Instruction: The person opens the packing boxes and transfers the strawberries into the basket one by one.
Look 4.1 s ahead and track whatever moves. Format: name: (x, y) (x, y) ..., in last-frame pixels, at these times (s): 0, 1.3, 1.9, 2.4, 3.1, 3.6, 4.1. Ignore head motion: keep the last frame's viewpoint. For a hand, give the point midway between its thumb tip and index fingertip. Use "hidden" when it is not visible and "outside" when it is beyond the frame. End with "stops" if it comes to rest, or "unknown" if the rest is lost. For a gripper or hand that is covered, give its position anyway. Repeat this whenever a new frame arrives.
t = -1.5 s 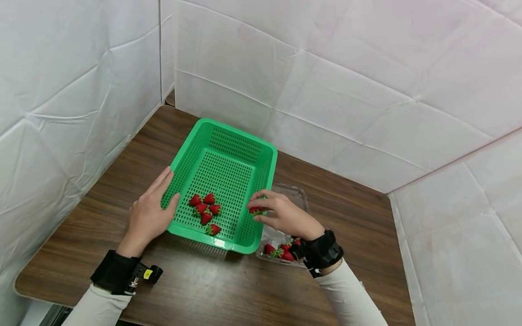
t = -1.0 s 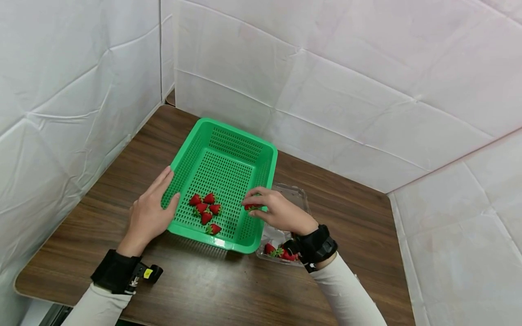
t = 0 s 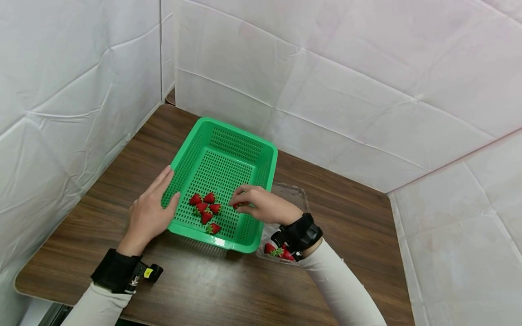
red strawberry: (239, 205) (229, 202) (227, 207) (227, 214) (226, 222) stops
right hand: (236, 209) (227, 206) (228, 209) (237, 212) (235, 228) (231, 228) (228, 221)

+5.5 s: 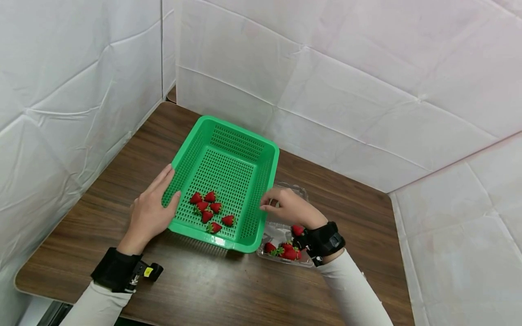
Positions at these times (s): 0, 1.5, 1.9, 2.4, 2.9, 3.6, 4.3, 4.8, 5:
red strawberry: (285, 247) hidden hidden hidden (285, 245) (282, 243) (281, 232) (283, 226) (282, 223)
right hand: (263, 207) (277, 245) (276, 245) (276, 243) (280, 248) (279, 245) (277, 230) (278, 226) (278, 223)

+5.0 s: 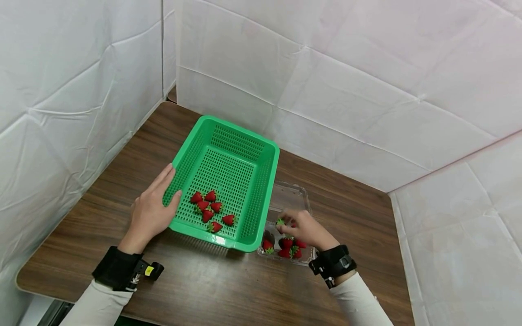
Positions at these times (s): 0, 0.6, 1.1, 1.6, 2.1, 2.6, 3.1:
red strawberry: (282, 222) (281, 216) (279, 210) (274, 204) (268, 196) (259, 195) (247, 193)
right hand: (278, 223) (278, 217) (276, 211) (272, 205) (265, 200) (255, 200) (244, 199)

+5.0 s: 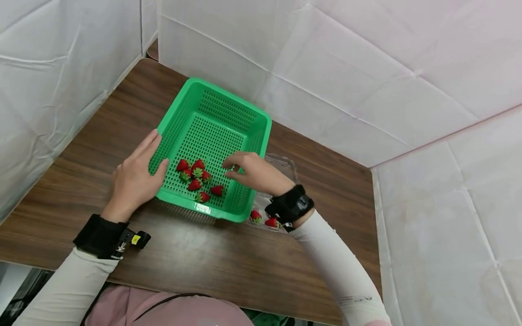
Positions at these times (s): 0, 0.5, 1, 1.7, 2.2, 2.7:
red strawberry: (255, 216) (255, 216) (254, 215) (257, 209) (265, 194) (262, 171)
right hand: (228, 173) (266, 200) (257, 215) (256, 209) (262, 195) (260, 173)

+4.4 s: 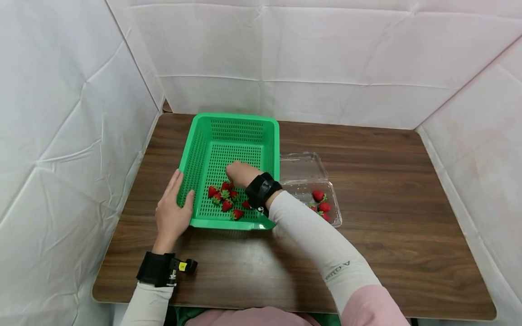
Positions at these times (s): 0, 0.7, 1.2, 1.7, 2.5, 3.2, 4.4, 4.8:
red strawberry: (313, 209) (313, 209) (313, 209) (313, 209) (313, 209) (309, 207) (305, 201) (301, 191)
right hand: (238, 180) (239, 183) (234, 174) (255, 167) (311, 203) (306, 206) (302, 203) (297, 194)

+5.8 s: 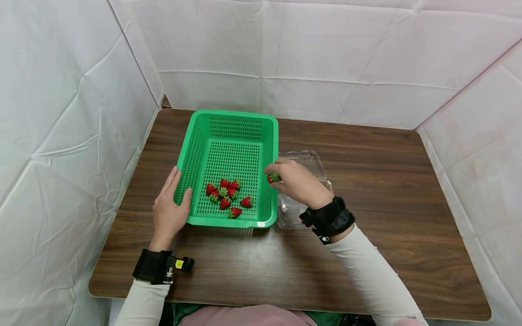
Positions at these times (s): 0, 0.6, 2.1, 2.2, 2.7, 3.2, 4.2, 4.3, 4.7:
red strawberry: (272, 177) (254, 179) hidden hidden (238, 199) stops
right hand: (269, 180) (252, 181) (239, 190) (238, 190) (239, 191) (253, 181) (311, 205) (311, 208) (311, 215)

